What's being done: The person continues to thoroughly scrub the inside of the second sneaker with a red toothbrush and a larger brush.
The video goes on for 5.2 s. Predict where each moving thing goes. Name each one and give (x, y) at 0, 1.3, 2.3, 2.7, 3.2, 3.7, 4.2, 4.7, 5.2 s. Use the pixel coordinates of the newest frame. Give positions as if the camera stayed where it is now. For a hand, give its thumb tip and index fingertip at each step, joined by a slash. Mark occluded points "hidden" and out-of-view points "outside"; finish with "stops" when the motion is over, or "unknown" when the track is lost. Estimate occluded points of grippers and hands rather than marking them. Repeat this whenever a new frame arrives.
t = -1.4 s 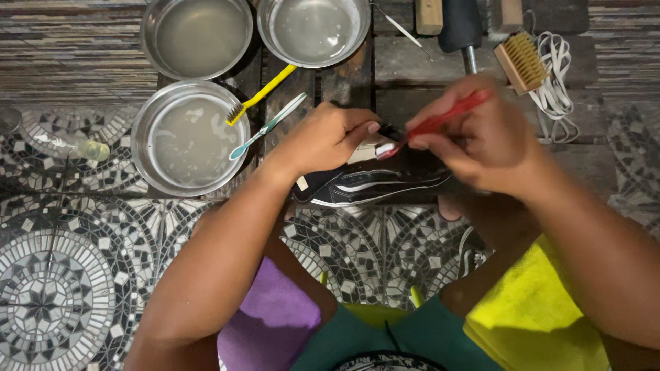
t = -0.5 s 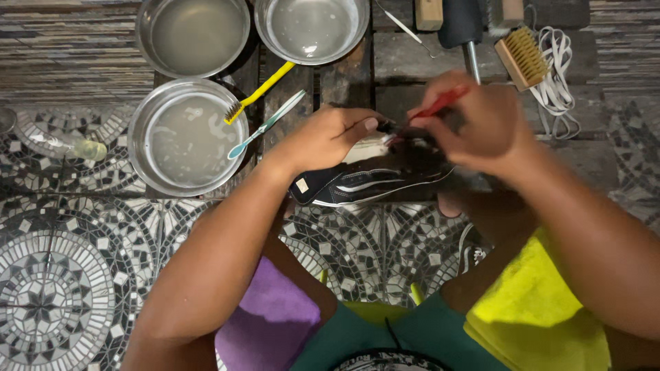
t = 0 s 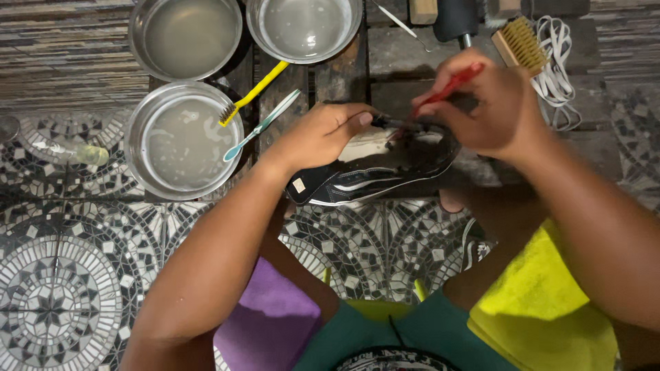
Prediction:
red toothbrush: (435, 99) (424, 106) (411, 110) (409, 110) (395, 119) (405, 109) (403, 104) (391, 111) (387, 110)
left hand: (372, 116)/(371, 132) (365, 109)/(371, 121) (371, 106)/(357, 124) (369, 108)/(368, 123) (369, 105)/(375, 111) (369, 100)/(376, 107) (368, 107)/(365, 120) (370, 102)/(373, 116) (370, 101)/(381, 110)
right hand: (422, 103)/(438, 87) (420, 106)/(443, 94) (441, 103)/(423, 106) (437, 97)/(423, 103) (420, 93)/(407, 113) (433, 85)/(414, 104) (425, 87)/(410, 91) (405, 86)/(410, 101) (391, 89)/(399, 95)

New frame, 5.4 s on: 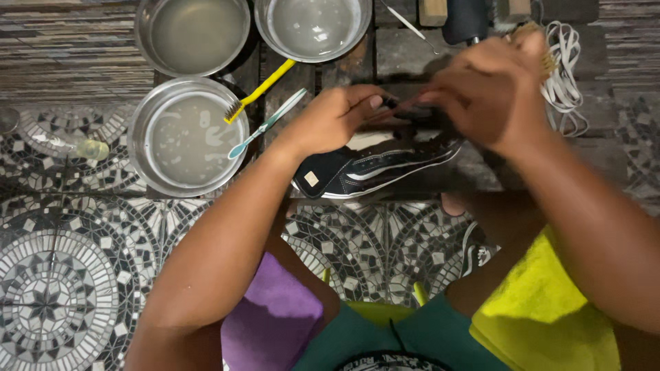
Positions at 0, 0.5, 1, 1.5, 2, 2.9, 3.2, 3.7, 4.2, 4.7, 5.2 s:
red toothbrush: (412, 103) (395, 110) (416, 104) (433, 100) (425, 102) (427, 105) (410, 103) (389, 112) (420, 101) (429, 91) (413, 97)
left hand: (381, 100)/(388, 110) (382, 100)/(388, 112) (381, 99)/(397, 102) (387, 97)/(398, 102) (385, 96)/(397, 102) (383, 96)/(396, 101) (391, 111)/(400, 96) (374, 105)/(369, 119) (376, 103)/(375, 115) (374, 103)/(365, 122) (376, 101)/(363, 122)
right hand: (419, 87)/(432, 84) (397, 90)/(404, 105) (431, 81)/(438, 96) (435, 79)/(449, 86) (431, 79)/(441, 93) (439, 86)/(443, 92) (417, 85)/(425, 90) (398, 83)/(407, 106) (424, 81)/(438, 87) (433, 72)/(448, 72) (413, 74)/(419, 88)

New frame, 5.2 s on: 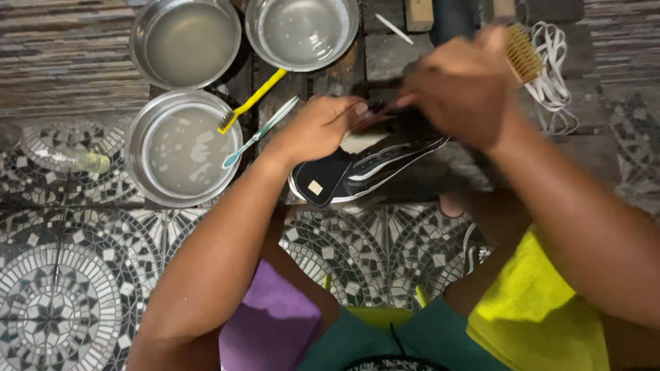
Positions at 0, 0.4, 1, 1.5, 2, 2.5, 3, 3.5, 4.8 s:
left hand: (365, 107)/(353, 128) (363, 106)/(352, 127) (360, 107)/(349, 127) (364, 104)/(346, 126) (362, 106)/(349, 127) (361, 105)/(348, 126) (363, 106)/(350, 128) (363, 106)/(356, 125) (350, 125)/(338, 134)
right hand: (399, 79)/(405, 93) (394, 97)/(403, 96) (407, 84)/(421, 80) (415, 79)/(421, 82) (394, 98)/(403, 97) (413, 90)/(422, 81) (396, 92)/(411, 90) (396, 87)/(402, 98) (420, 97)/(412, 103)

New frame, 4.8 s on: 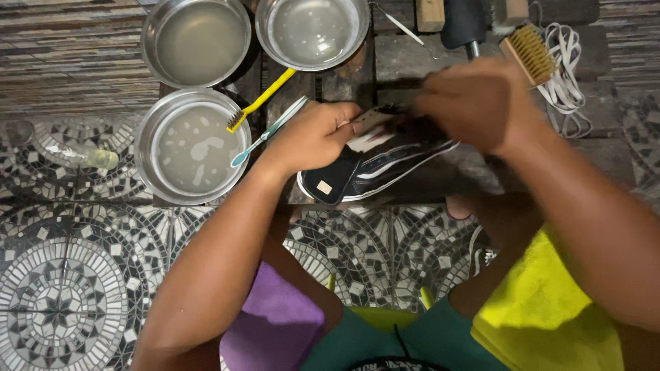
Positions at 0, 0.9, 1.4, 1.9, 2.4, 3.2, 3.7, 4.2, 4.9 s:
red toothbrush: (410, 114) (416, 131) (405, 128) (420, 125) (427, 128) (383, 138) (387, 130) (392, 128) (431, 114)
left hand: (359, 126)/(347, 135) (367, 118)/(355, 129) (370, 118)/(385, 122) (369, 117)/(383, 121) (361, 121)/(375, 117) (368, 120)/(380, 124) (363, 122)/(373, 125) (366, 119)/(375, 129) (364, 119)/(379, 118)
right hand: (430, 98)/(422, 105) (460, 124)/(430, 121) (445, 139)/(412, 131) (445, 120)/(457, 121) (438, 131)/(444, 109) (387, 138)/(378, 134) (388, 126)/(379, 126) (389, 128)/(383, 129) (441, 110)/(438, 108)

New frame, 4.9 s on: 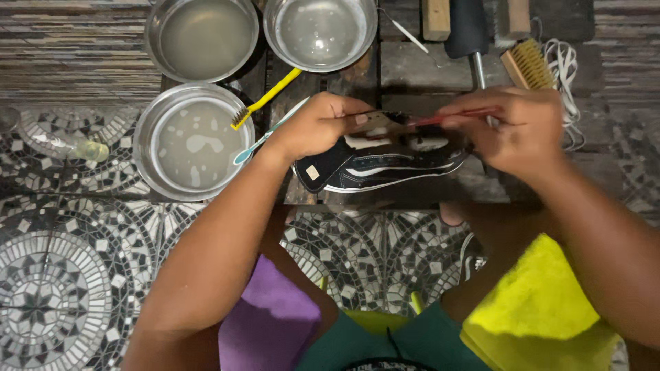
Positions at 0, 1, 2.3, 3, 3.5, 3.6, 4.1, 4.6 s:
red toothbrush: (438, 120) (417, 125) (457, 78) (417, 71) (277, 102) (255, 103) (219, 111) (213, 123)
black sneaker with white stripe: (379, 158) (383, 158) (386, 168) (386, 159) (381, 164) (379, 167) (380, 169) (380, 176)
left hand: (371, 122)/(385, 121) (373, 119)/(387, 114) (380, 134)/(374, 127) (370, 125)/(369, 123) (398, 137)/(381, 125) (395, 139)/(379, 126) (337, 148)/(330, 131) (387, 142)/(376, 117)
right hand: (448, 116)/(446, 114) (427, 111)/(419, 115) (490, 67)/(502, 70) (436, 88)/(430, 91) (310, 102)/(306, 96) (276, 99)/(279, 90) (231, 104)/(242, 100) (224, 120)/(238, 114)

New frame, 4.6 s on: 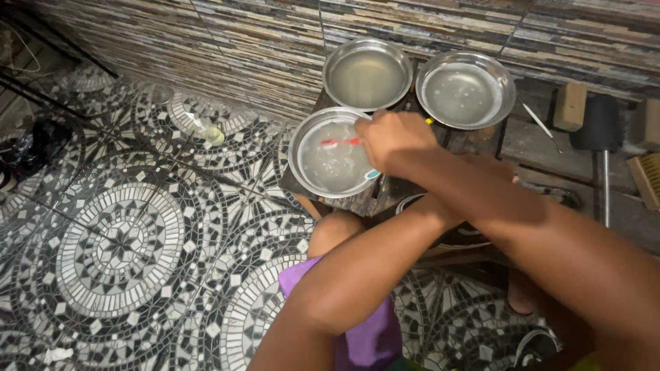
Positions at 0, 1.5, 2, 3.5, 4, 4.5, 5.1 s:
red toothbrush: (353, 141) (365, 126) (366, 110) (479, 92) (473, 108) (499, 73) (498, 101)
black sneaker with white stripe: (474, 231) (481, 225) (480, 223) (495, 221) stops
left hand: (494, 201)/(485, 178) (508, 189)/(501, 166) (515, 182)/(506, 168) (527, 194)/(507, 188) (514, 193)/(491, 186) (514, 188)/(495, 186) (512, 188)/(487, 187)
right hand: (364, 142)/(373, 141) (385, 132)/(389, 135) (389, 126)/(395, 139) (495, 89)/(496, 96) (485, 107)/(485, 108) (514, 88)/(513, 97) (512, 111)/(507, 129)

